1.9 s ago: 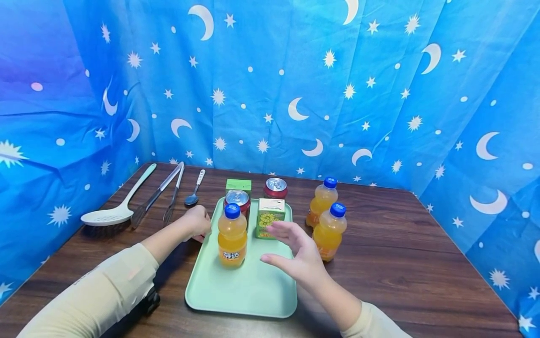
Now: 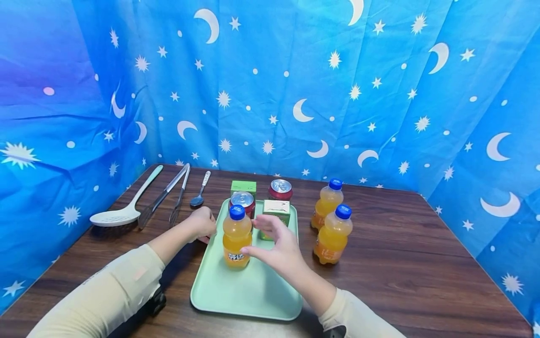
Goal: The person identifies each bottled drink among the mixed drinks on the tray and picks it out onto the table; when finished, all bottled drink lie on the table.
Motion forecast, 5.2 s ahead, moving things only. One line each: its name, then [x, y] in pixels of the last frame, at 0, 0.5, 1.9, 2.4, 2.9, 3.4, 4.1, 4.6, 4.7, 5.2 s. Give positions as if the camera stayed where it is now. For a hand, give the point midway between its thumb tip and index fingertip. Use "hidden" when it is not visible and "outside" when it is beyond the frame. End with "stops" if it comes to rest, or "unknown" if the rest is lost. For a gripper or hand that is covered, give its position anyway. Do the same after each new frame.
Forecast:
orange soda bottle with blue cap: [237, 238] [237, 238] [237, 238] [237, 238] [238, 239] [242, 241] [246, 245] [250, 251] [251, 252] [257, 257]
right hand: [253, 231] [249, 230] [240, 225] [240, 225] [240, 226] [244, 227] [249, 230] [254, 236] [254, 237] [262, 241]

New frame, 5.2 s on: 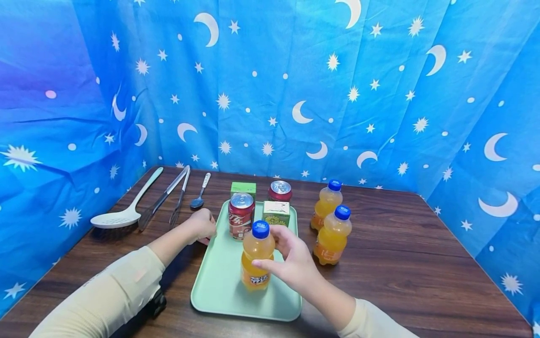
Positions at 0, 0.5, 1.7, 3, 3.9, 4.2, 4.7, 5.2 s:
orange soda bottle with blue cap: [257, 257] [265, 260] [288, 263] [319, 269] [338, 274] stops
right hand: [261, 242] [269, 245] [293, 250] [325, 255] [345, 261] stops

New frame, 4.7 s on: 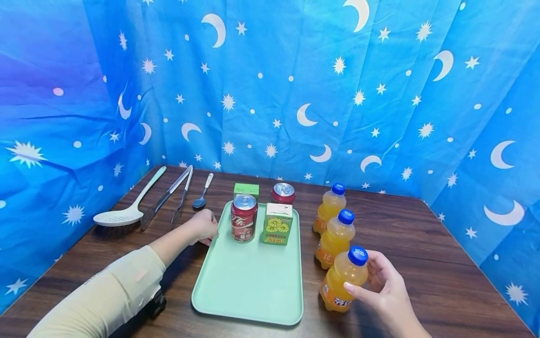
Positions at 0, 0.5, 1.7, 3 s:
left hand: [220, 230] [219, 230] [219, 206] [260, 222]
right hand: [352, 266] [352, 267] [395, 235] [369, 226]

